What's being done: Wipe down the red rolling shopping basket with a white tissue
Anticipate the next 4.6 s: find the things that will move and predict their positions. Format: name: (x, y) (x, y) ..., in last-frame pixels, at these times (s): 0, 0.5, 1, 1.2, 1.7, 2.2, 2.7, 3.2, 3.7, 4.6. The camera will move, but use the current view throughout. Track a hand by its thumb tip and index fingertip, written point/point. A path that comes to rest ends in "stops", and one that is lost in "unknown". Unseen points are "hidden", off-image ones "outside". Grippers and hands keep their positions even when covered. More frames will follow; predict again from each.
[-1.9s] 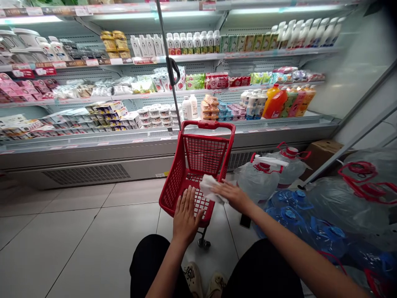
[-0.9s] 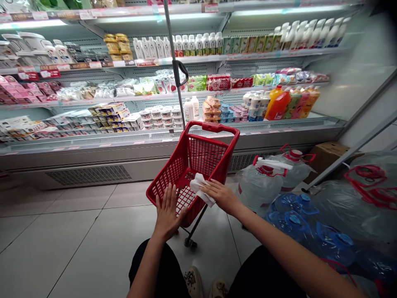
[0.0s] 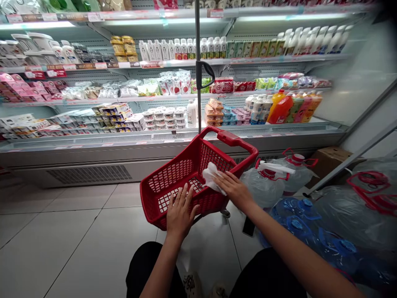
red rolling shopping basket: (193, 179) (194, 178) (193, 178) (194, 179) (194, 180) (195, 180) (194, 180) (196, 177) (199, 179) (209, 177)
white tissue: (212, 176) (230, 163) (241, 155) (226, 168) (230, 166) (232, 163) (214, 175) (202, 191) (223, 167) (228, 190)
left hand: (197, 204)/(194, 187) (197, 203)/(193, 186) (197, 204)/(193, 187) (199, 203)/(194, 186) (204, 206)/(201, 188) (201, 207)/(200, 189) (204, 211)/(199, 191) (196, 216)/(193, 197) (197, 229)/(191, 196) (205, 222)/(205, 194)
right hand: (223, 186)/(211, 178) (237, 177)/(226, 164) (253, 169)/(240, 156) (236, 180)/(224, 168) (238, 181)/(226, 169) (244, 174)/(233, 164) (224, 186)/(212, 178) (212, 203)/(198, 195) (231, 177)/(219, 167) (246, 203)/(228, 191)

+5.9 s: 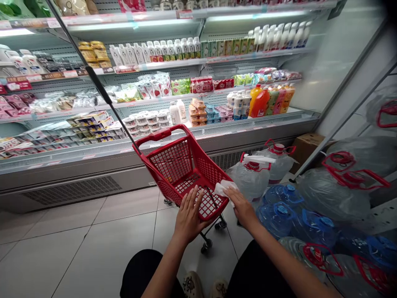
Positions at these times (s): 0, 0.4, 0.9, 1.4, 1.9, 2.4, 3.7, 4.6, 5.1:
red rolling shopping basket: (189, 175) (187, 174) (186, 173) (185, 176) (179, 181) (174, 183) (176, 180) stops
white tissue: (225, 188) (213, 207) (221, 191) (222, 190) (215, 182) (216, 180) (159, 187) (173, 186) (203, 178)
left hand: (209, 217)/(203, 191) (210, 217)/(205, 191) (200, 201)/(196, 181) (210, 210)/(204, 187) (199, 206)/(194, 184) (179, 204)/(174, 183) (161, 204)/(155, 183) (162, 201)/(161, 183) (174, 200)/(173, 183)
right hand: (239, 206)/(222, 189) (227, 225)/(208, 211) (236, 212)/(223, 191) (234, 208)/(222, 189) (222, 197)/(209, 181) (221, 193)/(211, 177) (166, 204)/(151, 192) (183, 200)/(168, 189) (212, 192)/(200, 179)

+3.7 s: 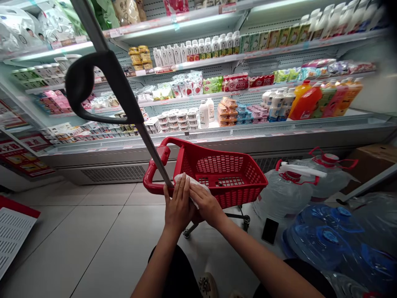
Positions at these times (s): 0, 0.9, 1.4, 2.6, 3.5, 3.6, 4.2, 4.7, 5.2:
white tissue: (191, 182) (204, 184) (234, 180) (215, 181) (222, 187) (237, 189) (214, 180) (250, 199) (220, 199)
left hand: (191, 199)/(189, 178) (192, 197)/(193, 179) (203, 197)/(203, 181) (207, 200)/(210, 181) (208, 192)/(205, 174) (207, 191)/(205, 174) (211, 194)/(207, 175) (205, 193)/(199, 174) (215, 198)/(206, 182)
right hand: (196, 200)/(184, 186) (212, 199)/(199, 186) (243, 196)/(231, 180) (223, 197)/(212, 183) (237, 203)/(222, 188) (257, 210)/(241, 192) (221, 195)/(209, 181) (267, 215)/(250, 198) (236, 221)/(222, 205)

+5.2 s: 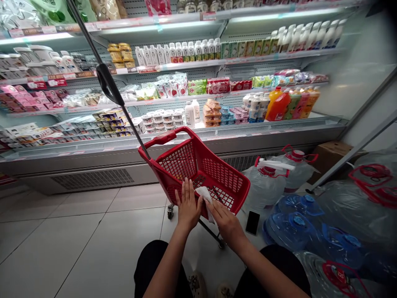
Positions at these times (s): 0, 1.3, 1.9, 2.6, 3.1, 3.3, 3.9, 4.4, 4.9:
red rolling shopping basket: (197, 175) (202, 175) (205, 176) (204, 177) (199, 178) (196, 179) (187, 182) (184, 183) (183, 185)
white tissue: (205, 196) (223, 204) (228, 202) (225, 202) (212, 212) (209, 195) (199, 197) (196, 195) (215, 167)
left hand: (201, 196)/(192, 181) (199, 206)/(199, 188) (195, 207)/(197, 190) (205, 208)/(199, 190) (207, 210)/(196, 192) (203, 215)/(192, 195) (202, 211)/(184, 193) (185, 215)/(185, 198) (184, 216)/(190, 200)
right hand: (221, 216)/(207, 201) (237, 220)/(220, 212) (246, 223)/(228, 212) (245, 212)/(229, 204) (220, 234)/(207, 229) (224, 204)/(211, 200) (207, 208)/(196, 207) (204, 213)/(191, 209) (227, 178)/(213, 171)

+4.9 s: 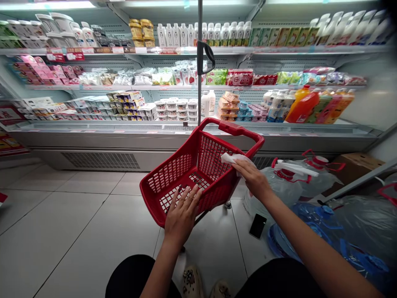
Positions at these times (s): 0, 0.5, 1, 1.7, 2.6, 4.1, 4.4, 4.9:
red rolling shopping basket: (195, 174) (197, 173) (199, 176) (204, 172) (204, 172) (204, 165) (206, 165) (210, 165)
white tissue: (232, 159) (240, 156) (227, 166) (234, 159) hidden (212, 199) (231, 190) (232, 189)
left hand: (194, 206)/(203, 190) (194, 206)/(204, 191) (193, 206)/(203, 192) (193, 210)/(206, 195) (217, 222)/(214, 195) (207, 212)/(204, 188) (197, 206)/(195, 186) (200, 206)/(204, 189)
right hand: (244, 172)/(230, 164) (256, 171)/(240, 160) (243, 183)/(228, 175) (251, 177)/(235, 163) (219, 214)/(206, 207) (219, 217)/(206, 205) (247, 215)/(231, 197) (246, 212)/(231, 196)

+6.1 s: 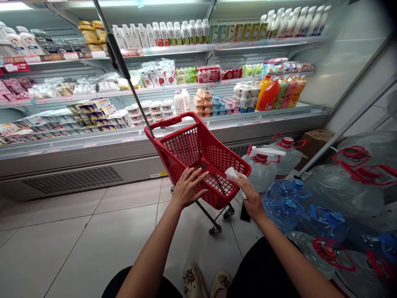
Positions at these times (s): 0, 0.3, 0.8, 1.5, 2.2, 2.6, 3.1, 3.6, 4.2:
red rolling shopping basket: (198, 162) (195, 163) (187, 165) (183, 165) (187, 167) stops
white tissue: (234, 175) (238, 171) (228, 175) (215, 167) (221, 167) (169, 164) (212, 168) (197, 166) (195, 166)
left hand: (206, 190)/(208, 172) (208, 190)/(214, 174) (198, 185)/(201, 166) (186, 183)/(190, 164) (174, 179)/(174, 162) (167, 178)/(165, 158) (174, 183)/(174, 160) (173, 184)/(178, 163) (179, 181)/(184, 164)
right hand: (245, 193)/(235, 179) (250, 189)/(239, 174) (240, 197)/(228, 177) (226, 187)/(213, 172) (225, 184)/(214, 166) (172, 182)/(158, 165) (216, 187)/(204, 168) (206, 183)/(193, 170) (197, 182)/(184, 169)

